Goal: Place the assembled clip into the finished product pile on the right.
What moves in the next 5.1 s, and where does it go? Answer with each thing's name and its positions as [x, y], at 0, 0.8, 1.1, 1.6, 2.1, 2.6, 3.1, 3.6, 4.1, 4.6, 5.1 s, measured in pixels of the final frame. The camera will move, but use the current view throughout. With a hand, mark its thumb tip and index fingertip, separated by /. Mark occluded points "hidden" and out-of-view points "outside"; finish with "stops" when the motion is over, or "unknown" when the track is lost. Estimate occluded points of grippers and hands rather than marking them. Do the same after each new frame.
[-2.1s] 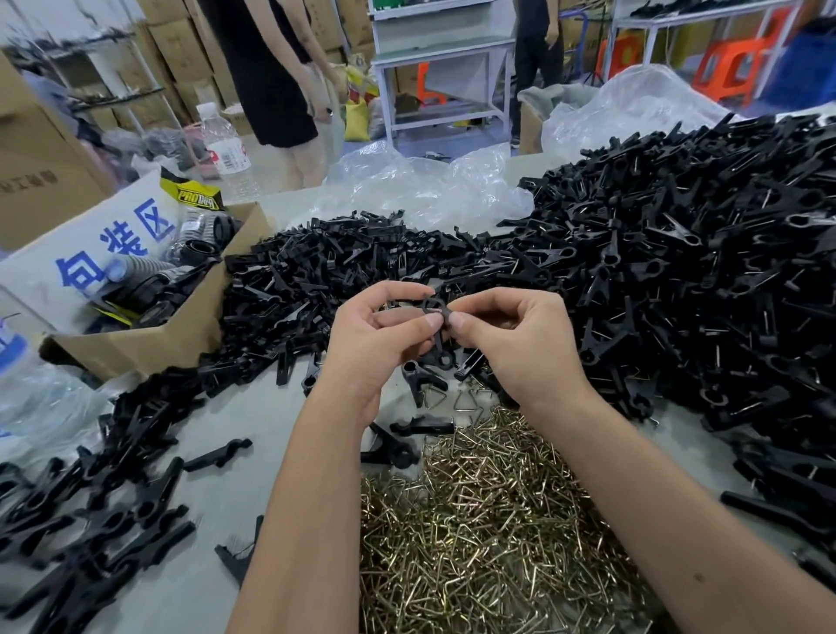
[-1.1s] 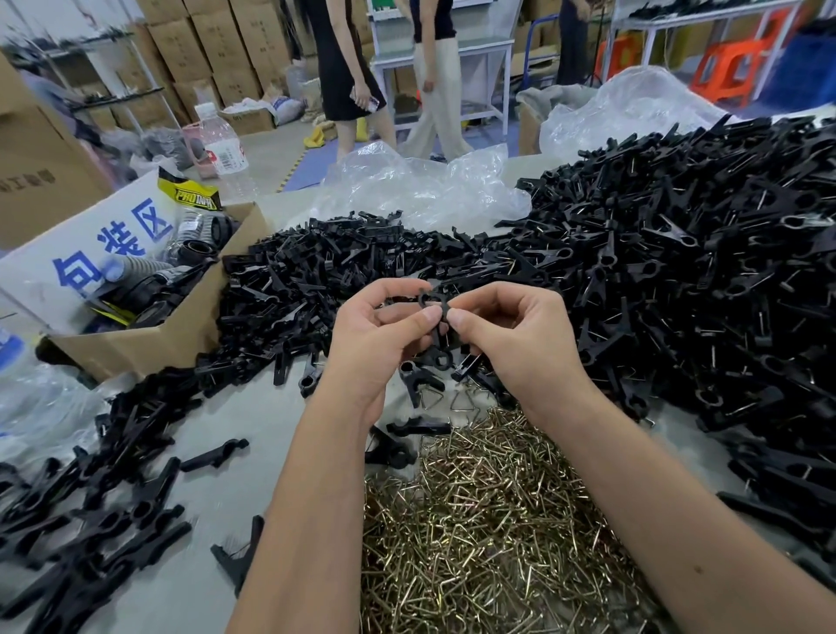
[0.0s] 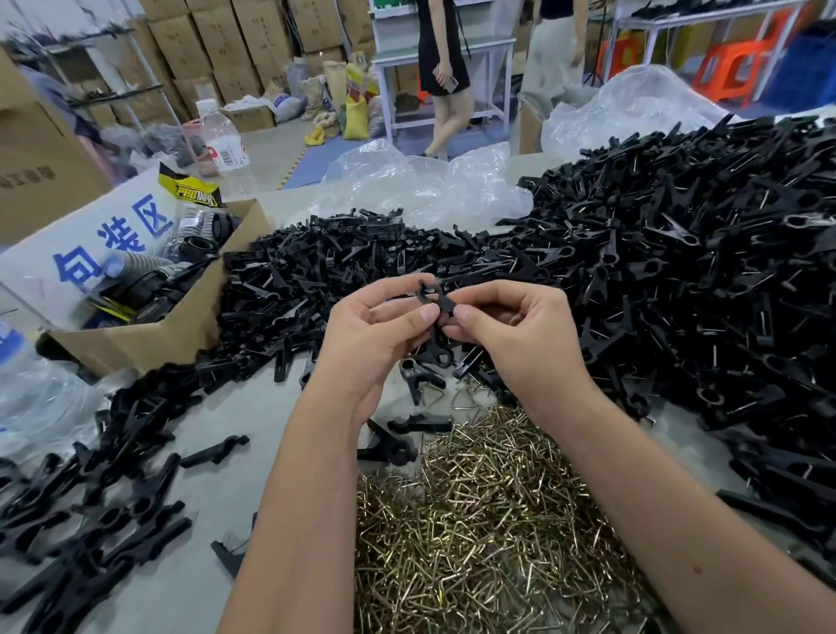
black plastic clip: [438, 303] [434, 304] [439, 305] [438, 305] [429, 316] [393, 293] [409, 303] [440, 326] [438, 318] [451, 321] [465, 327]
left hand: [436, 318]/[435, 284] [430, 329]/[428, 290] [432, 328]/[429, 286] [435, 326]/[431, 285] [413, 314]/[416, 294] [388, 311]/[375, 296] [405, 325]/[391, 294] [436, 351]/[426, 319] [437, 343]/[426, 310] [440, 344]/[409, 301] [460, 352]/[420, 319]
right hand: [457, 311]/[452, 304] [456, 316]/[449, 308] [464, 307]/[455, 301] [462, 312]/[455, 307] [452, 311]/[458, 317] [444, 409]/[463, 410] [472, 317]/[458, 306] [454, 317]/[464, 317] [465, 305]/[462, 313] [470, 305]/[435, 304] [478, 315]/[449, 309]

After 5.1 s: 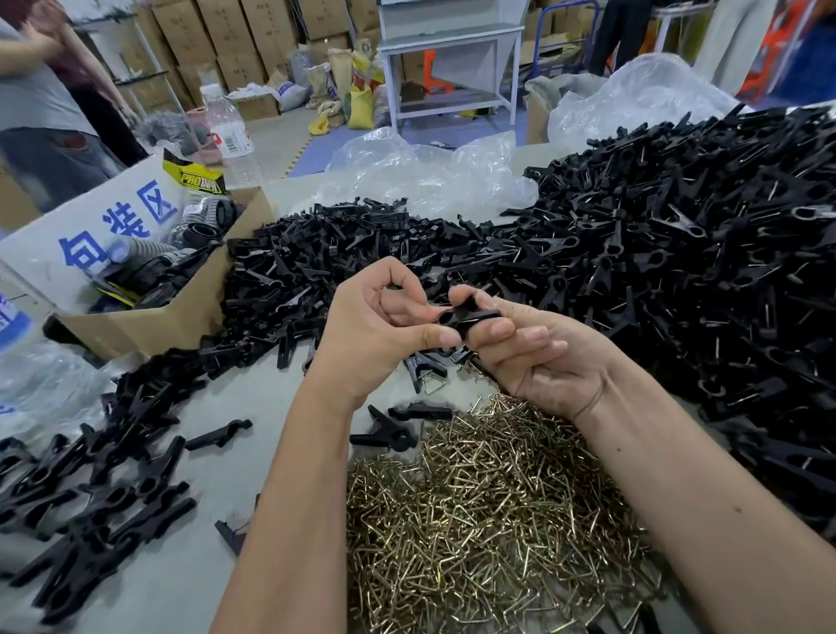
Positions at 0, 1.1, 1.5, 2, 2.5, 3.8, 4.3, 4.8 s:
black plastic clip: hidden hidden [427, 296] [464, 279] [445, 300] stops
left hand: [462, 339]/[422, 307] [423, 318]/[409, 291] [442, 311]/[428, 281] [417, 289]/[403, 304] [455, 292]/[452, 297] [438, 291]/[443, 300] [444, 292]/[440, 311] [443, 289]/[436, 308]
right hand: [481, 303]/[451, 297] [468, 294]/[460, 274] [457, 302]/[457, 280] [484, 279]/[481, 272] [459, 289]/[447, 281] [464, 296]/[457, 282] stops

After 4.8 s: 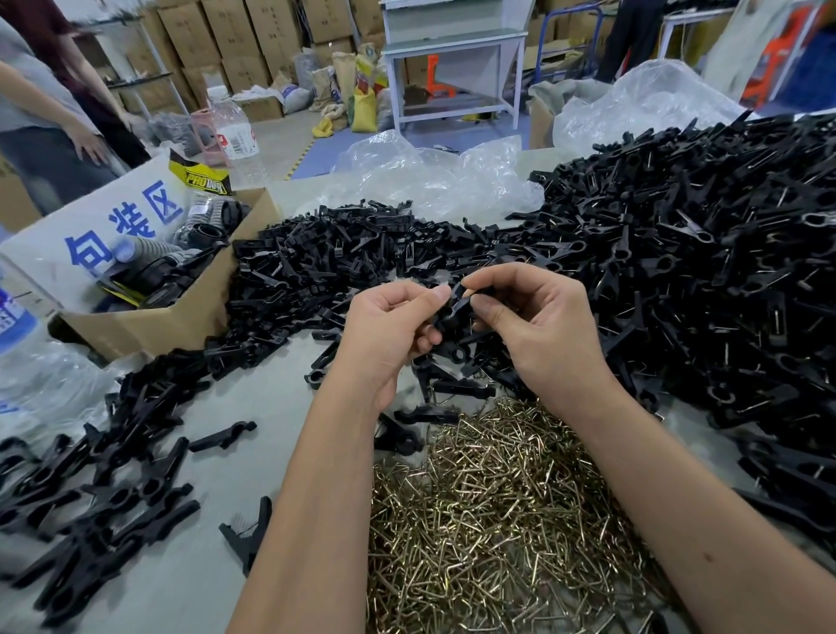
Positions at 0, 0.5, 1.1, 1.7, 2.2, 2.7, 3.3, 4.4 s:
black plastic clip: [452, 303] [452, 307] [459, 297] [392, 287] [400, 287] [436, 312] [444, 321] [461, 327]
brass wire spring: hidden hidden hidden [445, 443] [452, 329] [462, 306] [456, 316] hidden
left hand: [451, 292]/[444, 311] [451, 295]/[445, 314] [471, 320]/[457, 291] [397, 302]/[377, 290] [405, 312]/[387, 290] [432, 342]/[422, 309] [444, 348]/[435, 315] [463, 348]/[421, 314]
right hand: [474, 300]/[466, 287] [474, 300]/[468, 286] [478, 298]/[479, 285] [444, 452]/[448, 430] [459, 319]/[442, 323] [469, 298]/[470, 296] [450, 310]/[476, 308] [473, 301]/[452, 308]

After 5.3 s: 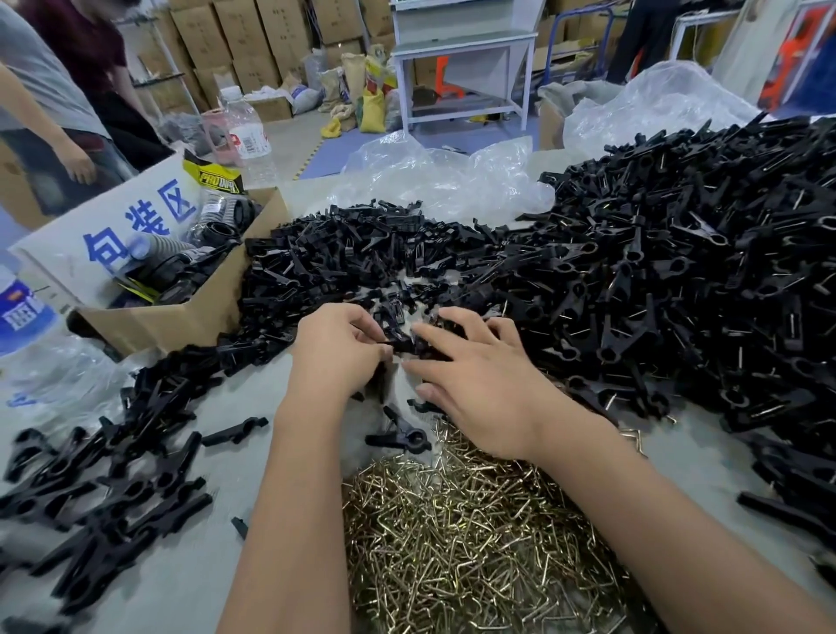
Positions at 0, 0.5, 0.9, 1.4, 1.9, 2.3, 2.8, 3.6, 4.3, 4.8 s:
black plastic clip: hidden [377, 303] [418, 303] [410, 319] [450, 311] [455, 317] [458, 320] [454, 323] [449, 325] [438, 315]
black plastic clip half: hidden [463, 315] [483, 281] [480, 316] [464, 308] hidden hidden hidden hidden hidden
left hand: [389, 348]/[384, 342] [351, 273]/[376, 278] [401, 271]/[422, 287] [422, 292]/[419, 294] [437, 318]/[444, 296] [451, 324]/[450, 298] [459, 329]/[457, 302] [443, 339]/[436, 306] [450, 339]/[444, 304] [431, 322]/[417, 300]
right hand: [416, 378]/[398, 359] [456, 320]/[459, 302] [487, 295]/[476, 278] [483, 289]/[484, 293] [469, 315]/[467, 286] [469, 316]/[471, 299] [470, 315]/[468, 300] [468, 312]/[470, 303] [462, 324]/[463, 318] [464, 305]/[477, 309]

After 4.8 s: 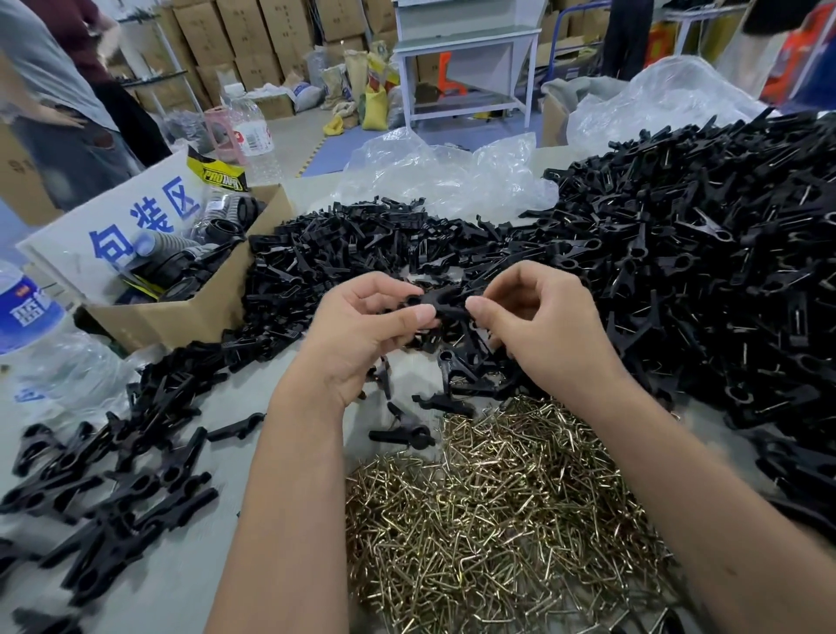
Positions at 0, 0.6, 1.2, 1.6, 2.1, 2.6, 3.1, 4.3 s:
black plastic clip: [441, 311] [392, 276] [394, 277] [398, 277] [400, 278] [422, 289] [443, 301] [454, 305]
brass wire spring: hidden hidden hidden hidden [464, 412] [472, 305] [474, 309] [469, 300]
left hand: [435, 318]/[421, 296] [399, 293]/[378, 279] [400, 292]/[381, 278] [403, 292]/[385, 279] [405, 294]/[387, 281] [425, 314]/[404, 288] [440, 321]/[423, 292] [452, 325]/[441, 299]
right hand: [468, 301]/[481, 306] [476, 396]/[458, 404] [450, 355]/[467, 361] [458, 376]/[458, 364] [463, 410]/[457, 393] [484, 294]/[472, 305] [485, 308]/[473, 296] [478, 294]/[480, 297]

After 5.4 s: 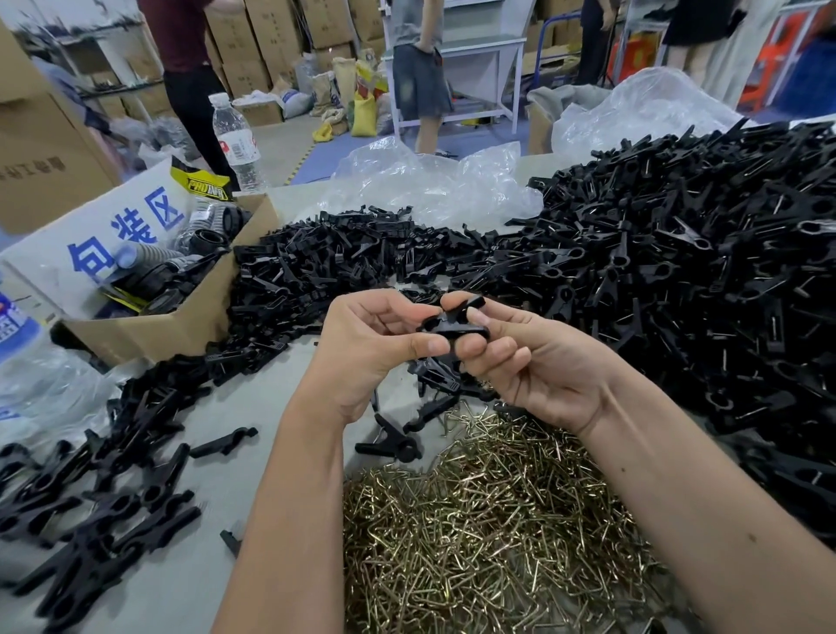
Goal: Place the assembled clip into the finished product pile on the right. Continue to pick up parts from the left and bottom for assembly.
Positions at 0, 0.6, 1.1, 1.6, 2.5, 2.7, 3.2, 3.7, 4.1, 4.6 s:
black plastic clip half: hidden hidden [388, 332] [414, 320] [384, 281] [408, 296] [407, 297] [437, 302] [447, 297] [452, 311]
left hand: [449, 346]/[436, 317] [395, 333]/[396, 313] [401, 332]/[389, 333] [452, 329]/[441, 317] [403, 291]/[401, 279] [439, 313]/[417, 312] [436, 306]/[425, 288] [431, 321]/[444, 279] [441, 314]/[450, 273] [455, 304]/[457, 301]
right hand: [474, 322]/[437, 301] [516, 274]/[517, 236] [467, 306]/[453, 294] [444, 318]/[440, 304] [470, 303]/[461, 272] [468, 302]/[461, 274] [464, 311]/[461, 258] [461, 316]/[457, 272] [459, 319]/[457, 270] [466, 312]/[481, 303]

